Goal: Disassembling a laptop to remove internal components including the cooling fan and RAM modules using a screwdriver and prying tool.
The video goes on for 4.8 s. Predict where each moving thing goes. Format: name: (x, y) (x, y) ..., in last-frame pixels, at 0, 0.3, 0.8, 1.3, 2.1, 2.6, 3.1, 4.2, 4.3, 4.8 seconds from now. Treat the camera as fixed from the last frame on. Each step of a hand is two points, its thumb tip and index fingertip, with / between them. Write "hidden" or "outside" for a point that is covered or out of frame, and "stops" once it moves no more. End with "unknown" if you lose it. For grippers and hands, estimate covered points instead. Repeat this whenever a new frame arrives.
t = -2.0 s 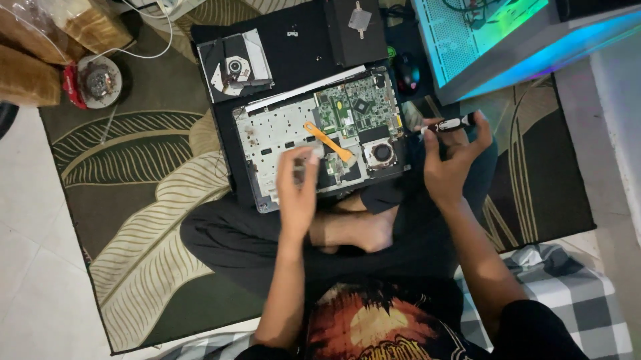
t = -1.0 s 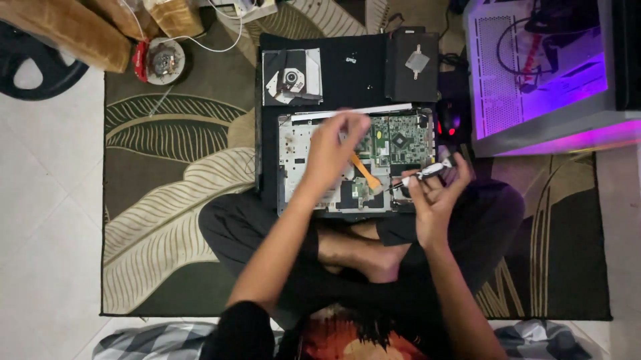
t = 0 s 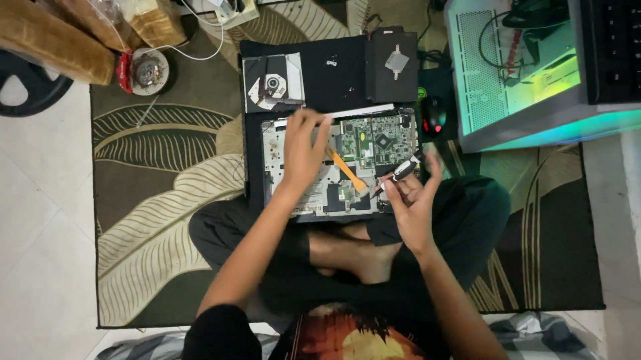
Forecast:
black and white screwdriver: (402, 171) (328, 178) (308, 176) stops
small orange-handled brush: (348, 172) (348, 172) (348, 172) (348, 172) (348, 172) (343, 174) (379, 245) (384, 244) (356, 262) (350, 271)
black plastic corner cover: (420, 195) (420, 195) (425, 194) (429, 193) (313, 224) (310, 215) (340, 224) (347, 225) (351, 215) (339, 205)
left hand: (329, 121)/(328, 123) (301, 161)/(307, 166) (312, 165)/(307, 165) (306, 163)/(303, 168) (322, 230)/(330, 218) (309, 220)/(322, 199) (335, 210)/(340, 207) (314, 212)/(365, 192) (311, 207)/(369, 192) (328, 203)/(343, 183)
right hand: (387, 183)/(429, 151) (328, 199)/(334, 171) (378, 182)/(386, 171) (424, 198)/(438, 201) (349, 177)/(357, 163) (360, 192)/(358, 176) (360, 231)/(362, 227) (367, 212)/(368, 208) (343, 239)/(346, 236) (336, 247)/(340, 248)

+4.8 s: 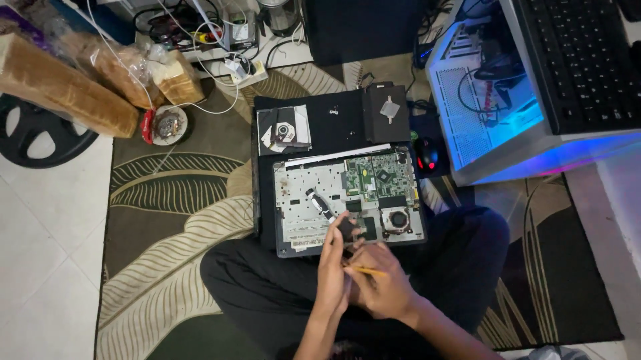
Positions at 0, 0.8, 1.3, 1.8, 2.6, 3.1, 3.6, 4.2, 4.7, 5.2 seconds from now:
small orange-handled brush: (367, 270) (400, 243) (384, 247) (379, 239) (374, 252) (366, 261) (376, 227) (412, 92) (304, 125) (290, 132)
black plastic corner cover: (348, 231) (355, 254) (356, 246) (344, 246) (333, 245) (315, 241) (336, 243) (388, 113) (380, 108) (380, 108)
left hand: (337, 231)/(349, 213) (344, 238)/(361, 221) (343, 235)/(366, 223) (313, 237)/(362, 232) (307, 235)/(339, 243) (284, 232)/(314, 235) (301, 228)/(350, 226) (307, 201)/(309, 206) stops
right hand: (348, 272)/(352, 272) (379, 238)/(383, 236) (363, 253)/(367, 248) (359, 243)/(365, 243) (353, 257)/(351, 258) (353, 277)/(347, 265) (348, 256)/(374, 252) (390, 119)/(407, 118) (308, 148)/(320, 142) (301, 149)/(308, 144)

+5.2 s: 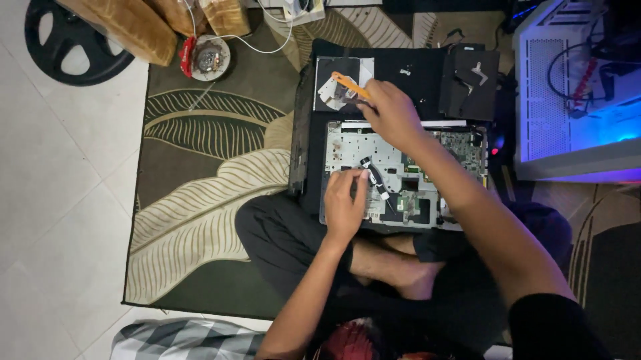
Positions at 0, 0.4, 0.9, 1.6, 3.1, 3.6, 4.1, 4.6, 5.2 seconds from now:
black and white screwdriver: (376, 179) (376, 179) (376, 179) (376, 179) (376, 179) (436, 206) (541, 228) (506, 221) (494, 231)
small orange-handled brush: (354, 87) (479, 67) (480, 70) (526, 195) (400, 170) (408, 179) stops
black speaker module with wire: (353, 100) (466, 88) (469, 89) (477, 94) stops
right hand: (361, 109)/(373, 105) (472, 95)/(479, 88) (472, 98)/(485, 90) (499, 191)/(504, 194) (375, 203)/(392, 194) (438, 215)/(442, 206) (512, 237)/(588, 211) (483, 224)/(534, 213) (470, 225)/(503, 216)

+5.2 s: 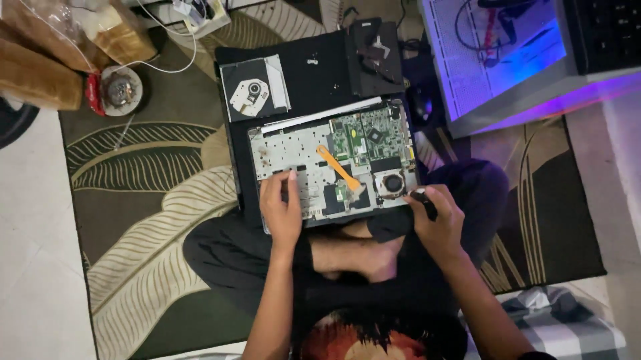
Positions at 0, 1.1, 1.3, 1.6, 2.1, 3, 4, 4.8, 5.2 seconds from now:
black and white screwdriver: (424, 200) (423, 196) (428, 195) (427, 193) (426, 194) (424, 195) (443, 185) (470, 188) (466, 189)
left hand: (291, 174)/(296, 176) (290, 173)/(297, 178) (289, 173)/(296, 178) (290, 173)/(297, 178) (289, 174)/(295, 178) (288, 175)/(296, 179) (328, 184)/(335, 183) (364, 138)/(367, 139) (344, 102)/(343, 104)
right hand: (407, 197)/(428, 184) (408, 198)/(437, 183) (407, 196)/(446, 183) (411, 199)/(447, 181) (415, 200)/(446, 185) (413, 199)/(443, 185) (427, 193)/(452, 174) (454, 195)/(505, 173) (461, 196)/(488, 173)

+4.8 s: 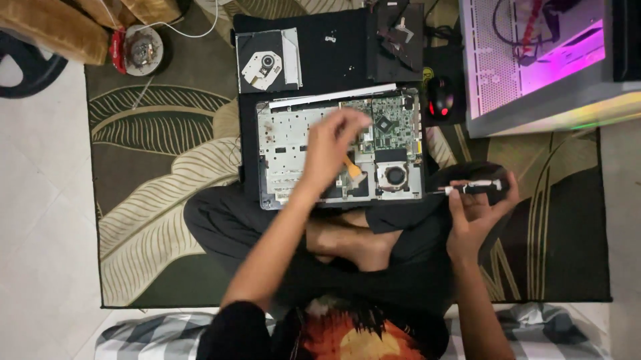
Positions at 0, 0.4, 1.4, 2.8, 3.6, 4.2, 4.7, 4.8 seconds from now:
black and white screwdriver: (475, 187) (472, 188) (435, 175) (389, 191) (396, 188) (395, 185) (396, 186) (401, 186)
left hand: (366, 120)/(370, 122) (355, 79)/(353, 81) (299, 144)/(305, 145) (291, 153)/(293, 148) stops
right hand: (456, 192)/(514, 177) (464, 194)/(498, 174) (418, 184)/(474, 157) (379, 192)/(388, 180) (382, 191)/(404, 179) (375, 193)/(393, 179) (378, 196)/(403, 177) (390, 194)/(413, 176)

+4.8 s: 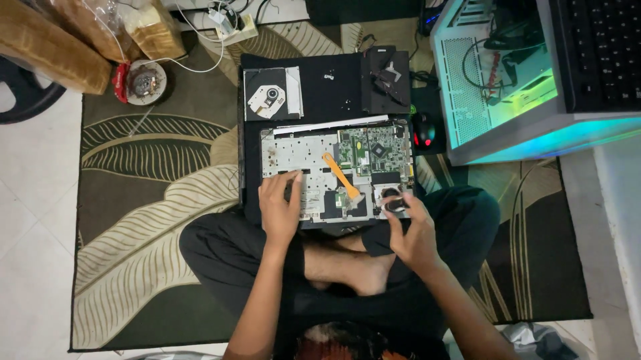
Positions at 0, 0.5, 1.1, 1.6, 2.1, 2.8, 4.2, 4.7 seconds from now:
black and white screwdriver: (396, 205) (393, 206) (394, 207) (395, 210) (398, 206) (395, 206) (449, 189) (446, 216)
left hand: (298, 176)/(300, 172) (299, 177)/(301, 175) (299, 177)/(302, 174) (299, 176)/(302, 173) (300, 175)/(302, 173) (299, 176)/(300, 172) (391, 205)/(391, 198) (347, 105)/(346, 104)
right hand: (386, 213)/(406, 194) (380, 215)/(401, 192) (381, 215)/(402, 199) (381, 214)/(405, 196) (382, 215)/(408, 194) (381, 213)/(407, 193) (424, 197)/(489, 175) (444, 228)/(459, 193)

